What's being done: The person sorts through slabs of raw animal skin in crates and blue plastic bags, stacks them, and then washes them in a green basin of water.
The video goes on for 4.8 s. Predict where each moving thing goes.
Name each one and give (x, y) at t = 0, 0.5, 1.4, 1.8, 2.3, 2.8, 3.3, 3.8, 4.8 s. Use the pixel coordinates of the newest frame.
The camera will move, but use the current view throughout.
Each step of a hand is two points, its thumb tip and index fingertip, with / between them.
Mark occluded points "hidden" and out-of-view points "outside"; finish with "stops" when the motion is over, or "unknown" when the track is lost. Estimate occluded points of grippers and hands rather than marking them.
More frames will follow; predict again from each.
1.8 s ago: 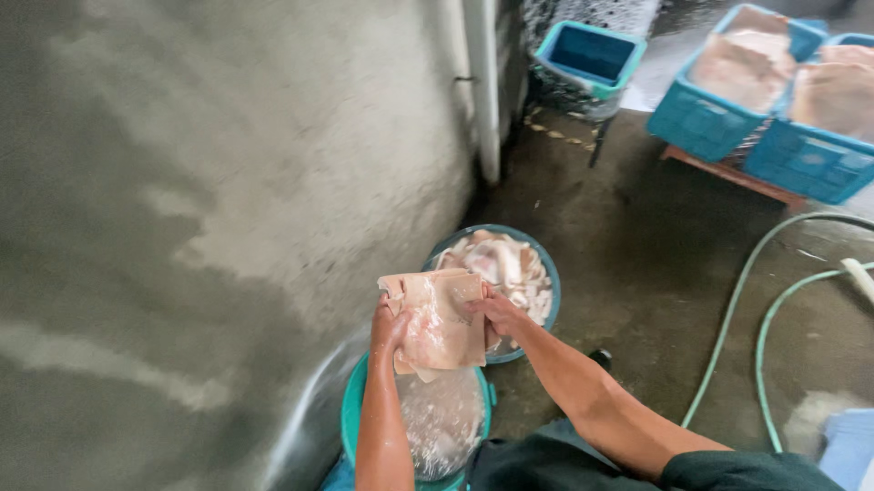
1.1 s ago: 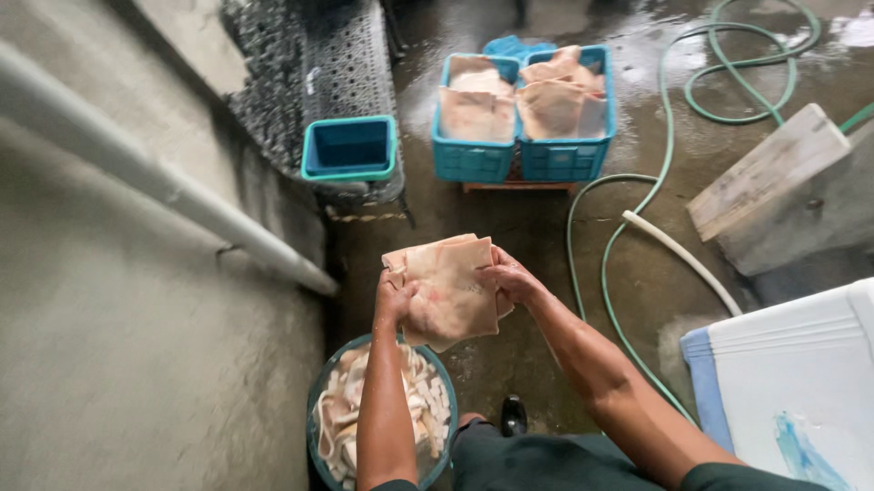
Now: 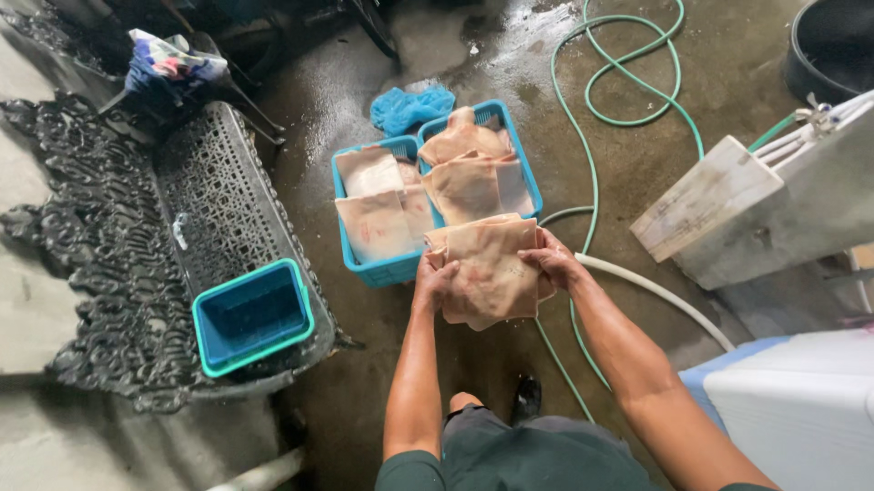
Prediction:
small stack of skin slabs: (488, 270) (489, 201) (459, 172) (453, 163) (424, 171) (388, 205) (388, 205) hidden hidden
left hand: (458, 263)/(445, 246) (463, 213)/(452, 190) (447, 213)/(429, 210) (451, 210)/(451, 181) (449, 186)/(450, 181) (424, 211)/(415, 202) (354, 267)/(338, 262) (272, 479)/(263, 481) outside
right hand: (519, 252)/(520, 231) (525, 208)/(532, 188) (497, 196)/(522, 168) (469, 211)/(472, 180) (469, 191)/(466, 185) (440, 209)/(435, 200) (379, 242)/(368, 229) (280, 438)/(263, 434) outside

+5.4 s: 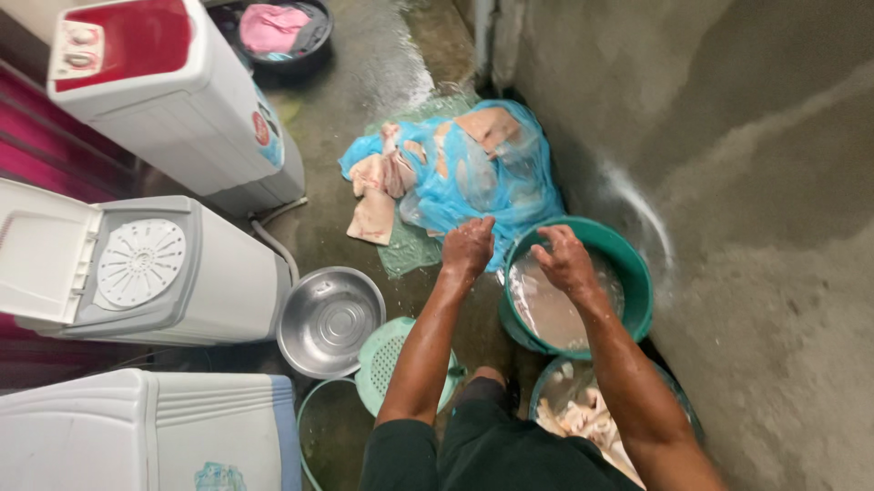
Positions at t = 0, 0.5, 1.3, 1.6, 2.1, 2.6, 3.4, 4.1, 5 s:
thick stack of folded skin slabs: (396, 170) (396, 170) (396, 170) (396, 170) (396, 170) (396, 170) (421, 173) (422, 174) (408, 177)
large blue plastic bag: (471, 170) (471, 170) (471, 170) (471, 170) (471, 170) (471, 170) (460, 150) (447, 144) (447, 144)
left hand: (492, 235)/(488, 228) (452, 143)/(449, 133) (385, 59)/(379, 40) (378, 51)/(370, 28) (386, 95)/(382, 77) (397, 127)/(390, 112) (415, 149)/(392, 131) (407, 147)/(391, 131) (384, 146)/(372, 143)
right hand: (535, 248)/(542, 230) (486, 143)/(490, 129) (408, 56)/(411, 39) (394, 48)/(396, 35) (390, 101)/(393, 84) (398, 145)/(405, 129) (454, 136)/(455, 126) (434, 125)/(436, 121) (421, 155)/(422, 166)

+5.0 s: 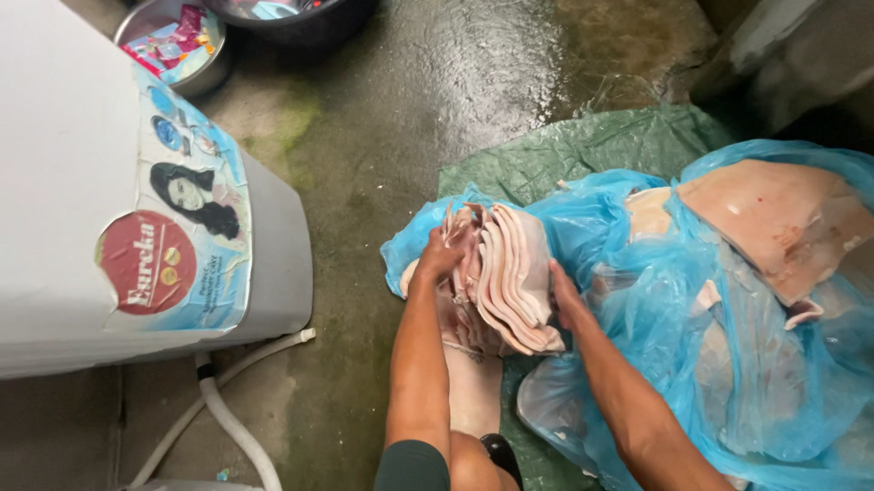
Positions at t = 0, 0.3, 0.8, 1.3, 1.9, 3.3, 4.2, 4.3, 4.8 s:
thick stack of folded skin slabs: (503, 280) (504, 286) (485, 283) (478, 288) (470, 287) (481, 293) (504, 294) (509, 310) (572, 295)
large blue plastic bag: (683, 314) (683, 314) (683, 314) (670, 309) (662, 309) (678, 312) stops
left hand: (468, 248)/(439, 228) (460, 254)/(445, 230) (428, 254)/(426, 260) (420, 255)/(420, 252) (428, 254)/(412, 245) (433, 278)/(424, 266) (441, 298)/(434, 275) (445, 305)/(435, 277) (471, 288)/(461, 240)
right hand: (552, 266)/(543, 278) (554, 269)/(566, 282) (539, 263)/(544, 255) (543, 261)/(544, 256) (531, 256)/(529, 250) (539, 269)/(515, 268) (558, 279)/(535, 275) (563, 272)/(539, 268) (626, 273)/(594, 261)

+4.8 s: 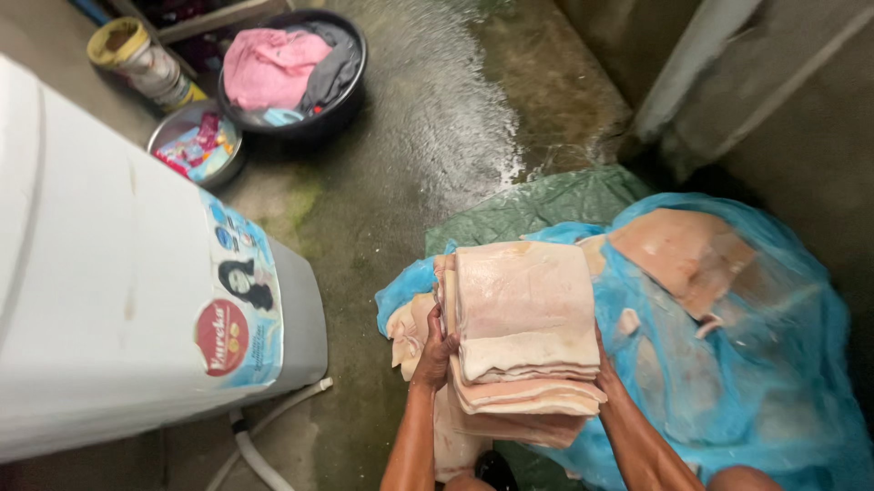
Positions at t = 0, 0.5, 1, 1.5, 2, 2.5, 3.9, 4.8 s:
thick stack of folded skin slabs: (524, 331) (594, 353) outside outside outside outside outside outside
left hand: (456, 338)/(446, 301) (530, 348)/(519, 274) outside outside outside outside outside outside
right hand: (573, 304)/(551, 298) (756, 366)/(705, 337) outside outside unknown

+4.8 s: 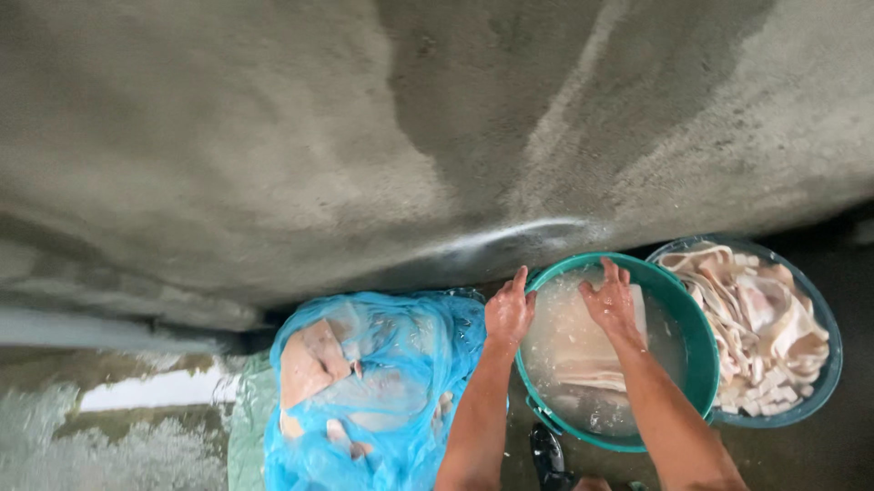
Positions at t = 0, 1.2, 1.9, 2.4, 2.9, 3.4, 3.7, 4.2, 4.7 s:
left hand: (535, 294)/(522, 268) (258, 473)/(217, 457) outside outside outside outside outside outside outside
right hand: (582, 285)/(606, 255) (302, 434)/(311, 375) outside outside outside outside outside/(325, 487) outside outside

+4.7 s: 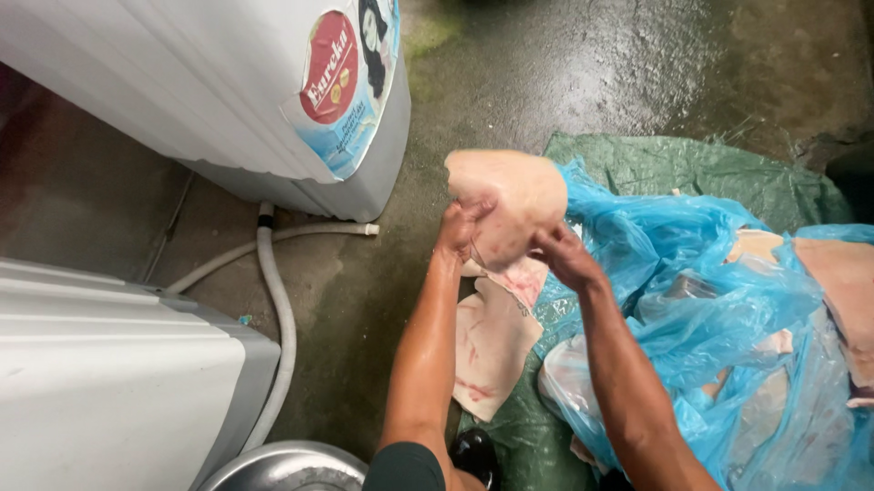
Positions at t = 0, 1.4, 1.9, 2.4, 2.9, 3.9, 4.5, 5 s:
skin slab with red streaks: (492, 348) (544, 250) (545, 282) (530, 262) (530, 269) (527, 279) outside hidden
left hand: (472, 190)/(492, 187) (489, 225)/(504, 216) (493, 250)/(515, 239) (505, 250)/(453, 234) (510, 259)/(491, 247) (499, 260)/(497, 251) (844, 183)/(793, 152) unknown
right hand: (537, 231)/(529, 221) (575, 179)/(568, 169) (543, 214)/(531, 209) (568, 263)/(598, 269) (555, 270)/(553, 272) (553, 277)/(536, 274) outside unknown

